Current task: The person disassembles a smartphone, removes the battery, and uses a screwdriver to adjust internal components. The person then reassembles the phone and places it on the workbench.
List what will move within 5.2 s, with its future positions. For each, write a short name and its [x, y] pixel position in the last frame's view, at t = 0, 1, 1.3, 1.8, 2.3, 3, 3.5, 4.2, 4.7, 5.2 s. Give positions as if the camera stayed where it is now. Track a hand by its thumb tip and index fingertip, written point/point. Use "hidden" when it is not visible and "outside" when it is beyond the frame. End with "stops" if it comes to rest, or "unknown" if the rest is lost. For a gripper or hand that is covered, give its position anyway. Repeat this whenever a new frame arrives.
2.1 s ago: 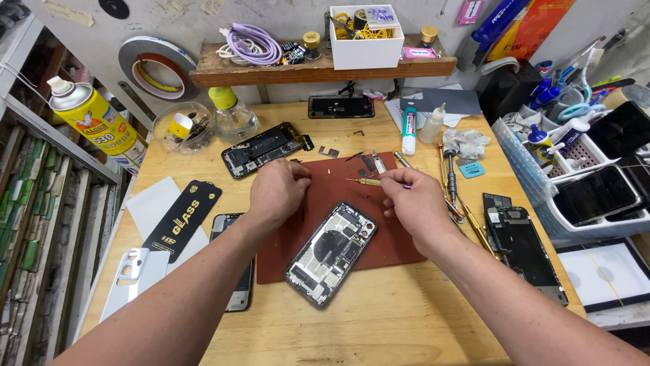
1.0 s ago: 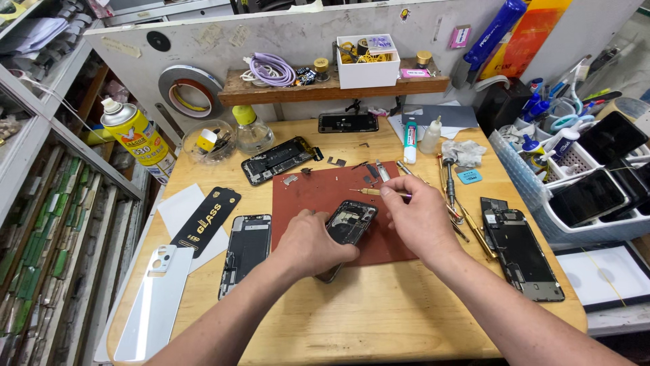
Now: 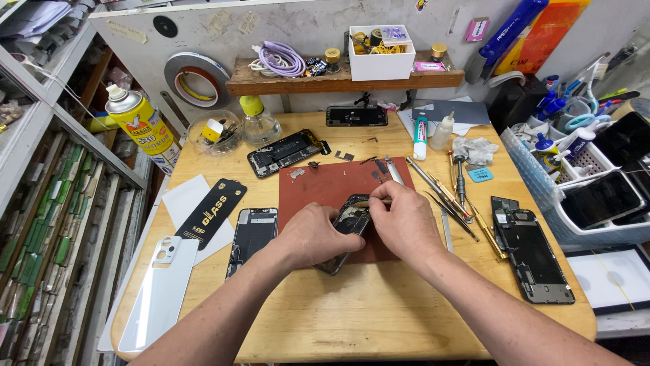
right hand: [373, 199]/[376, 201] [369, 194]/[373, 196] [368, 200]/[378, 204] [371, 195]/[379, 196] [373, 191]/[376, 193] [369, 193]/[371, 187] [365, 199]/[377, 202] [366, 200]/[378, 201] [367, 203]/[365, 194] [358, 203]/[363, 193]

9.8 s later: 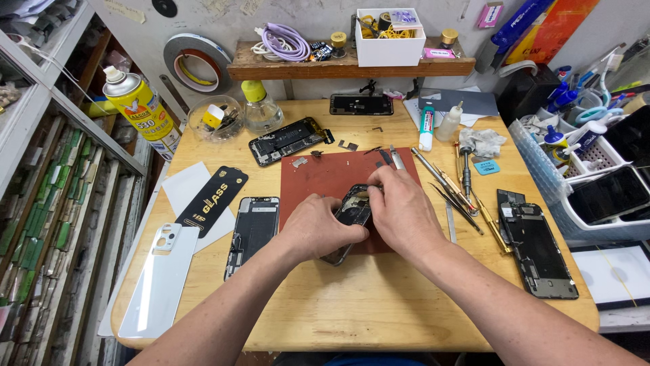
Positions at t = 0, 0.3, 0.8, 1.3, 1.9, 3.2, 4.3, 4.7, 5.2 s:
gold precision screwdriver with purple cap: [367, 193] [367, 193] [370, 192] [372, 192] [374, 193] [384, 196] [378, 178] [378, 177] [402, 173]
left hand: [362, 235]/[341, 229] [361, 235]/[341, 230] [360, 235]/[339, 229] [361, 235]/[341, 229] [361, 238]/[339, 229] [347, 204]/[336, 191] [344, 203]/[342, 195] stops
right hand: [372, 188]/[376, 186] [370, 188]/[372, 180] [372, 192]/[369, 176] [367, 196]/[371, 181] [378, 196]/[376, 188] [383, 196]/[383, 193] [379, 170]/[383, 171] [379, 170]/[383, 170] [399, 157]/[402, 167]

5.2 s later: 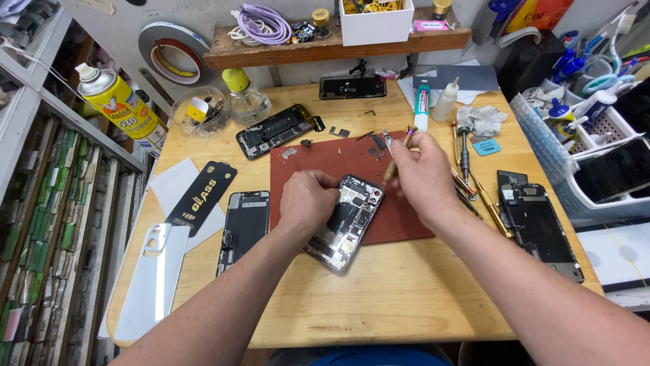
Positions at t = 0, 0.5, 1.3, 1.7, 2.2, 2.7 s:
gold precision screwdriver with purple cap: [396, 161] [432, 201] [432, 197] hidden hidden hidden
black tweezers: [465, 202] [452, 186] [431, 160] [373, 183] [361, 189] [352, 184]
right hand: [393, 144]/[398, 153] [420, 190]/[438, 179] [434, 166]/[439, 160] [375, 189]/[369, 178] [366, 193]/[362, 185] [363, 189]/[360, 185]

